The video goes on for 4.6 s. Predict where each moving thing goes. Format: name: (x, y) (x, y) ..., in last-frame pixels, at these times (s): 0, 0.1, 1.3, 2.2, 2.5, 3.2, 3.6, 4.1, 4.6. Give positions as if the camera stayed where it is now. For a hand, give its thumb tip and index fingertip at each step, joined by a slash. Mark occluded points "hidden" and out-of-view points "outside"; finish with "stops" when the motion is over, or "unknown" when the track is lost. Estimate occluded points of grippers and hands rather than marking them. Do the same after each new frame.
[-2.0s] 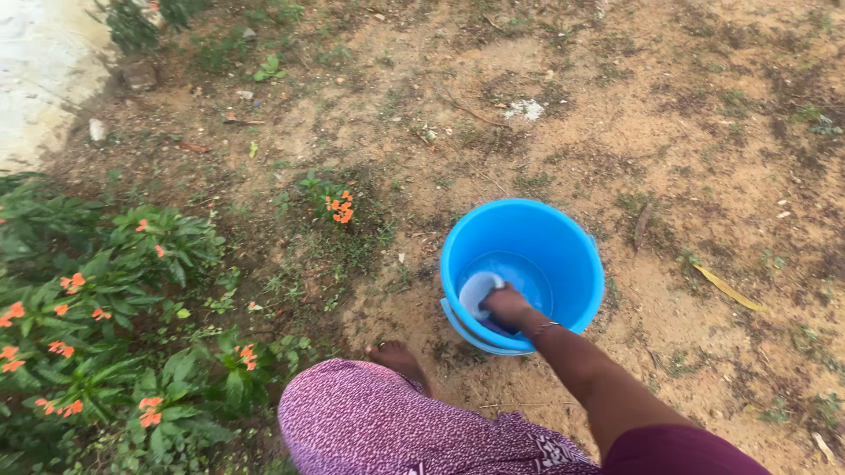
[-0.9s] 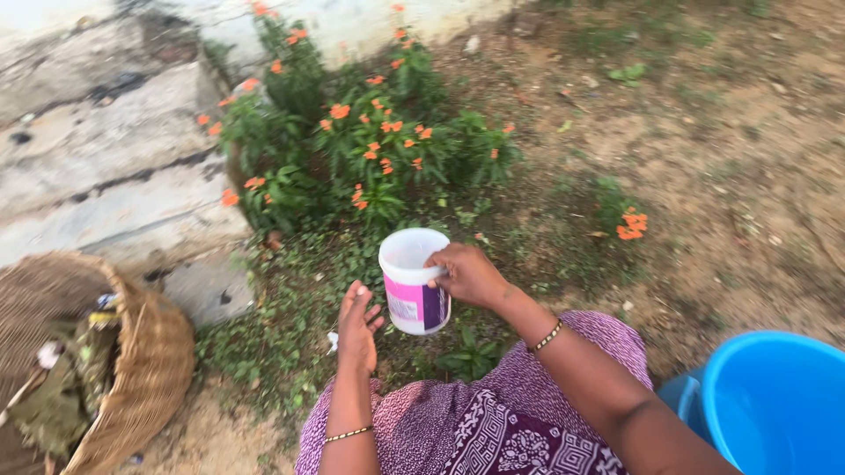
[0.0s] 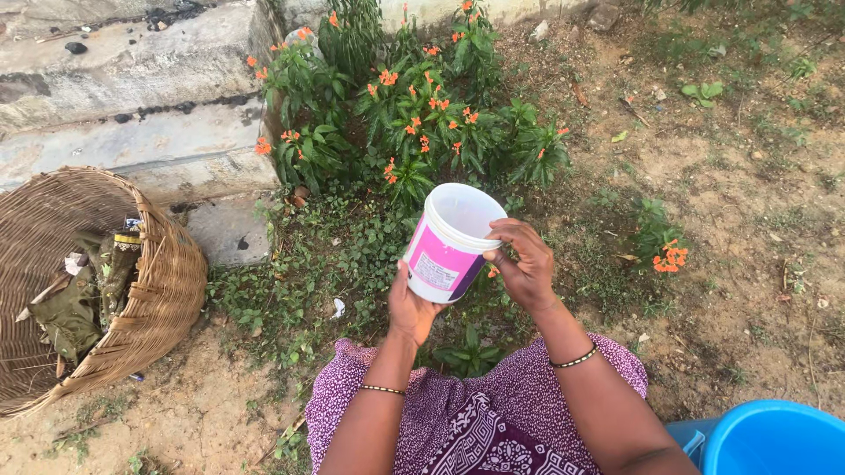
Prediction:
white and pink plastic tub: (453, 244) (450, 246) (419, 250) (428, 254) (431, 254) (434, 253) (441, 253) (429, 238) (398, 227)
left hand: (398, 259)/(428, 248) (394, 265)/(431, 248) (370, 267)/(377, 236) (386, 268)/(383, 237) (391, 268)/(385, 237) (397, 265)/(389, 234) (407, 261)/(394, 232) (375, 253)/(394, 228) (347, 253)/(367, 226)
right hand: (483, 251)/(492, 238) (485, 252)/(493, 239) (495, 226)/(486, 228) (493, 227)/(485, 234) (490, 229)/(473, 231) (486, 233)/(470, 231) (491, 234)/(477, 233) (497, 229)/(493, 232) (551, 78)/(537, 73)

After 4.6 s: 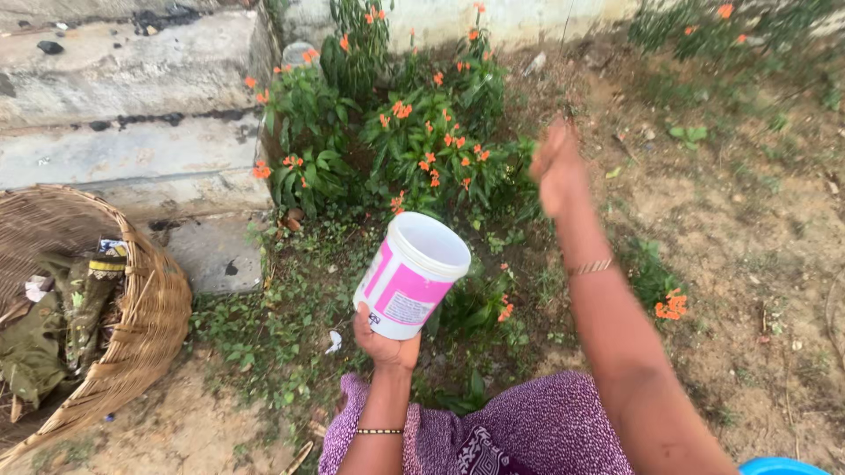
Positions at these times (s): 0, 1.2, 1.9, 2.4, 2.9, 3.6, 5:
white and pink plastic tub: (412, 276) (409, 241) (431, 248) (441, 252) (445, 256) (388, 235) (442, 254)
left hand: (358, 305)/(375, 271) (361, 258)/(368, 227) (391, 262)/(385, 226) (405, 265)/(391, 230) (411, 267)/(392, 227) (341, 263)/(340, 228) (402, 263)/(396, 234)
right hand: (573, 133)/(559, 126) (483, 237)/(477, 238) (487, 238)/(469, 237) (488, 241)/(470, 236) (488, 248)/(470, 240) (451, 210)/(449, 210) (500, 240)/(491, 240)

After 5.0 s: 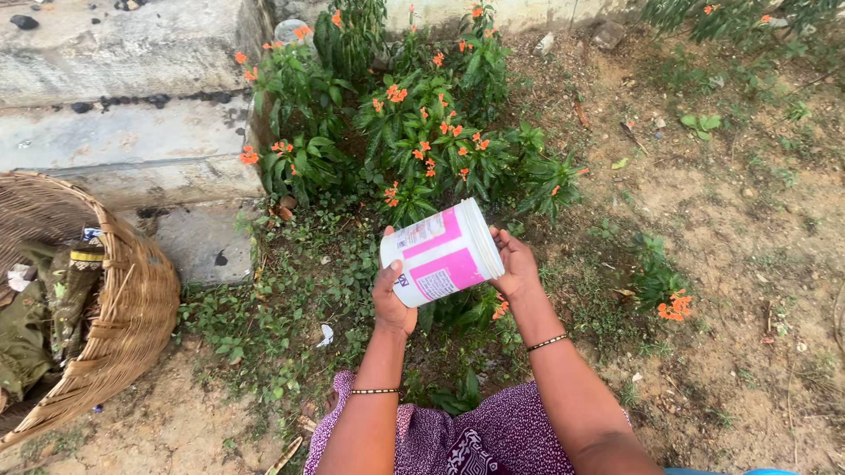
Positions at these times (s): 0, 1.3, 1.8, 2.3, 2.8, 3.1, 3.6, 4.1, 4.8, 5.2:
white and pink plastic tub: (441, 252) (387, 231) (335, 231) (360, 231) (413, 236) (446, 250) (467, 258) (461, 252) (349, 223) (351, 225)
left hand: (397, 264)/(393, 229) (330, 266)/(348, 227) (281, 273)/(307, 230) (307, 268)/(327, 229) (361, 259)/(370, 225) (404, 266)/(399, 229) (431, 270)/(412, 231) (418, 265)/(409, 232) (294, 263)/(315, 223) (296, 264)/(315, 226)
right hand: (504, 232)/(495, 231) (487, 121)/(485, 124) (503, 187)/(487, 179) (499, 237)/(488, 230) (498, 234)/(488, 233) (506, 231)/(489, 229) (511, 237)/(494, 232) (514, 239)/(498, 233) (500, 105)/(491, 107) (522, 210)/(503, 209)

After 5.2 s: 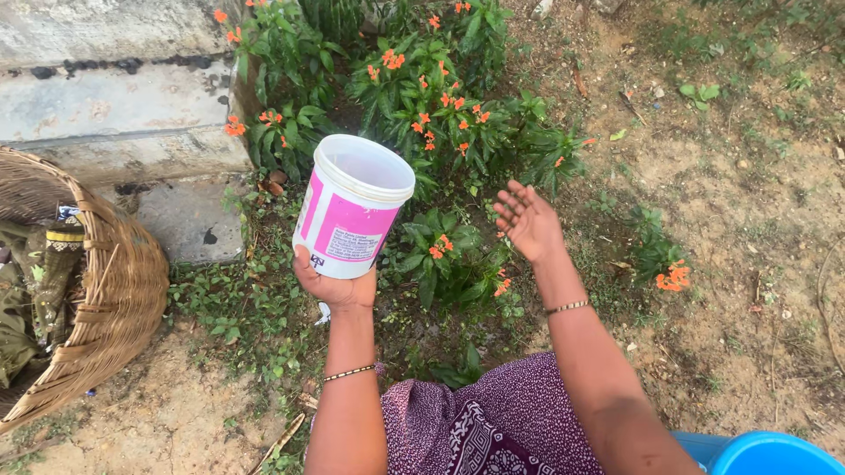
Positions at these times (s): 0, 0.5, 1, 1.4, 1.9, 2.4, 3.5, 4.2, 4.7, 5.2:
white and pink plastic tub: (353, 206) (396, 210) (446, 225) (459, 231) (445, 225) (367, 206) (405, 213) (464, 236) (464, 238) (430, 214)
left hand: (296, 248)/(314, 206) (340, 239)/(356, 205) (402, 241)/(392, 201) (421, 247)/(400, 201) (392, 244)/(396, 204) (310, 246)/(330, 208) (349, 241)/(365, 207) (426, 250)/(408, 207) (429, 251)/(404, 205) (374, 237)/(391, 208)
right hand: (527, 188)/(507, 187) (515, 201)/(500, 198) (512, 203)/(497, 208) (504, 205)/(486, 203) (507, 214)/(496, 210) (517, 69)/(494, 64) (505, 207)/(492, 204) (509, 211)/(492, 206) (507, 213)/(490, 203) (490, 188)/(482, 188)

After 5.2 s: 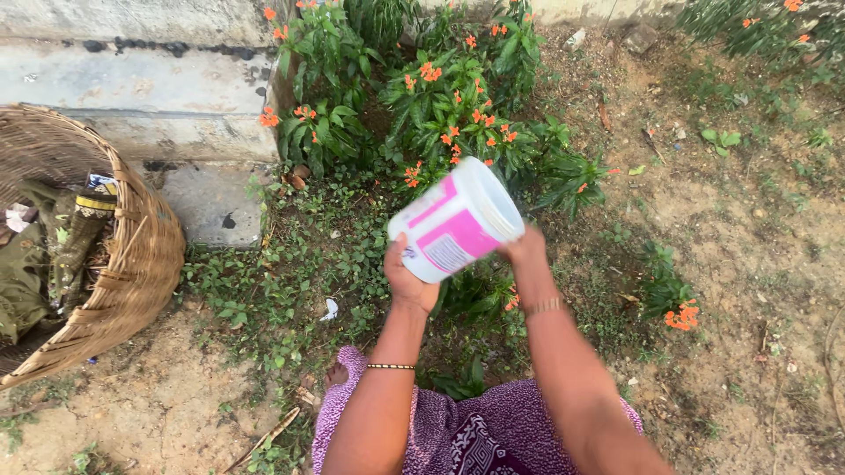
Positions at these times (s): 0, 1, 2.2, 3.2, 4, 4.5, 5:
white and pink plastic tub: (454, 220) (376, 207) (458, 237) (469, 240) (380, 204) (380, 203) (407, 218)
left hand: (399, 236)/(417, 210) (321, 243)/(338, 204) (414, 255)/(404, 210) (434, 256)/(407, 206) (325, 240)/(346, 203) (324, 242)/(342, 206) (350, 248)/(360, 206)
right hand: (510, 204)/(501, 204) (527, 230)/(515, 228) (503, 226)/(484, 217) (501, 230)/(480, 217) (513, 201)/(509, 201) (509, 162)/(494, 155) (506, 244)/(494, 241)

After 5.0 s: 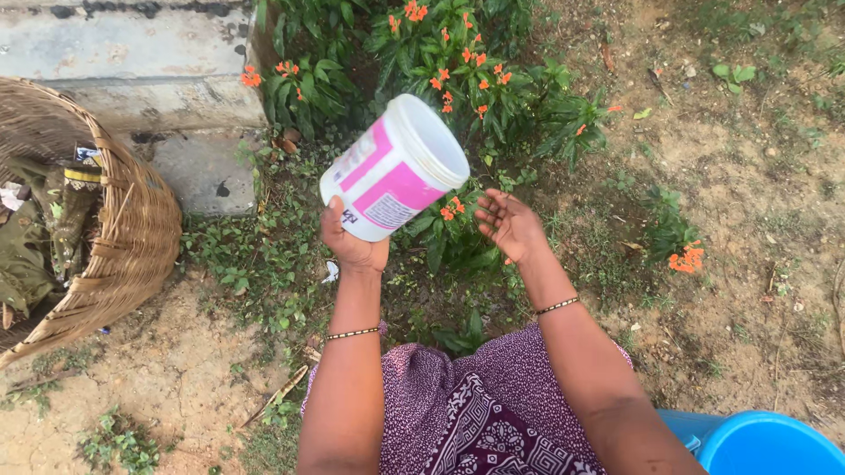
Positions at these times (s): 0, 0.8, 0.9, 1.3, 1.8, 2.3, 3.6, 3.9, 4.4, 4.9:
white and pink plastic tub: (393, 169) (452, 185) (456, 186) (461, 190) (439, 182) (389, 159) (436, 180) (454, 191) (457, 196) (424, 186)
left hand: (335, 202)/(345, 160) (410, 199)/(395, 154) (414, 200)/(398, 153) (420, 202)/(402, 153) (389, 200)/(387, 156) (326, 193)/(345, 159) (386, 198)/(381, 156) (408, 207)/(394, 157) (414, 212)/(395, 162) (364, 207)/(382, 178)
right hand: (503, 196)/(490, 193) (503, 185)/(485, 177) (504, 185)/(486, 176) (501, 182)/(481, 170) (498, 192)/(484, 185) (504, 50)/(492, 58) (512, 183)/(498, 182) (503, 184)/(482, 176) (502, 181)/(481, 168) (517, 150)/(494, 153)

